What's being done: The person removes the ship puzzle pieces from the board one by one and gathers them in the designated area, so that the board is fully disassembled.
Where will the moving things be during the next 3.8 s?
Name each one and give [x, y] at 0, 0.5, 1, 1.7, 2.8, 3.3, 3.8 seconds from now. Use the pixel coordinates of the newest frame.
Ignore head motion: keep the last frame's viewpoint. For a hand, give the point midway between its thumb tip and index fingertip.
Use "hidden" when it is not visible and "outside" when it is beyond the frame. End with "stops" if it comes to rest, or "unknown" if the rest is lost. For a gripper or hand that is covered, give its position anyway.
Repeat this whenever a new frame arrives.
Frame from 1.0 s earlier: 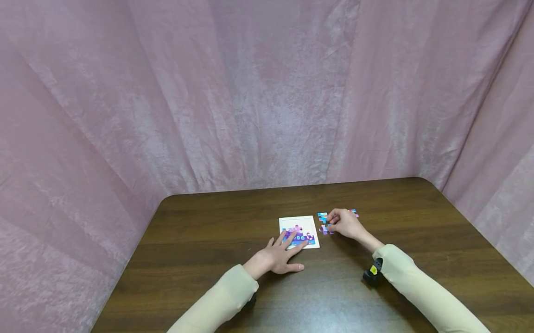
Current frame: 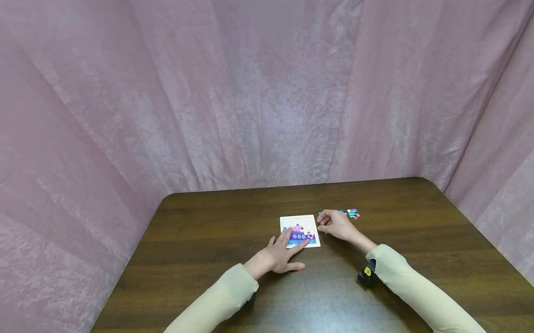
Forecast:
pink and purple ship center puzzle piece: [297, 229] [297, 229] [297, 229] [298, 230] [299, 225] [304, 225] [310, 224]
right hand: [316, 225] [309, 225] [302, 227] [296, 229] [296, 220] [302, 220] [308, 218]

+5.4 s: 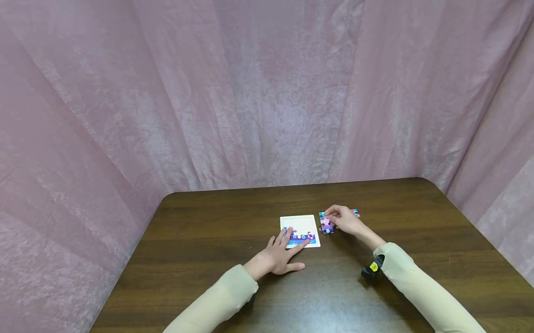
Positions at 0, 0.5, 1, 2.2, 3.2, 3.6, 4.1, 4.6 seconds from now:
pink and purple ship center puzzle piece: [325, 223] [333, 225] [339, 227] stops
right hand: [324, 216] [331, 217] [337, 219] [339, 221] [333, 217] [323, 219] [314, 226] [309, 231]

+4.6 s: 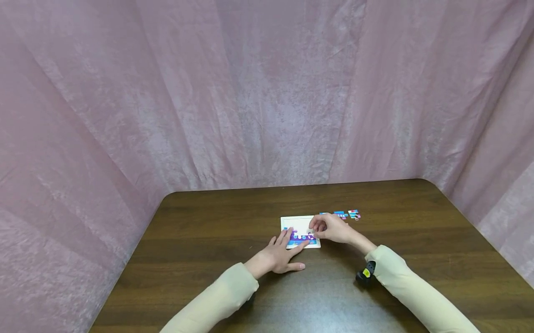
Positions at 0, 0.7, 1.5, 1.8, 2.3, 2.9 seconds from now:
right hand: [309, 231] [307, 236] [307, 237] [306, 236] [302, 234] [294, 230]

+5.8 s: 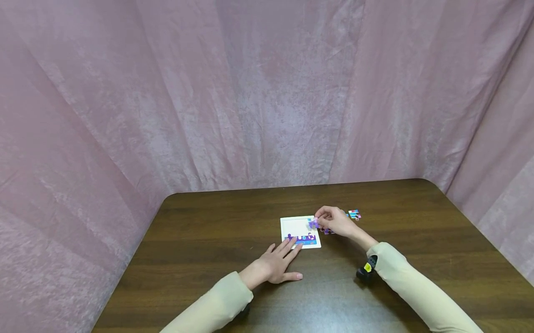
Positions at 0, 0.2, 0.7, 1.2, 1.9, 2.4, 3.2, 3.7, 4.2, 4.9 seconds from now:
purple ship bow puzzle piece: hidden [315, 224] [322, 225] [331, 224] [339, 223] [343, 223] [354, 224] [358, 225] stops

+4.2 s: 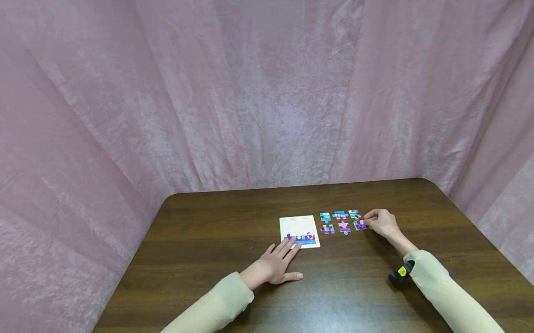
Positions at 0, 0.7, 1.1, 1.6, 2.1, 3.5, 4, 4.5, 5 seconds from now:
right hand: [361, 221] [362, 218] [354, 213] [336, 215] [329, 222] [311, 235] [307, 237] [306, 232] [310, 229]

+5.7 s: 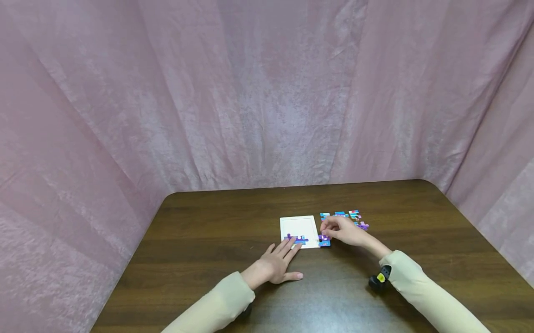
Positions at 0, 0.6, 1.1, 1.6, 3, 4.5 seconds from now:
corner puzzle piece with lifebuoy and blue water: [325, 240] [332, 242] [334, 245] stops
right hand: [320, 232] [326, 232] [330, 236] [329, 242] [316, 237] [302, 240]

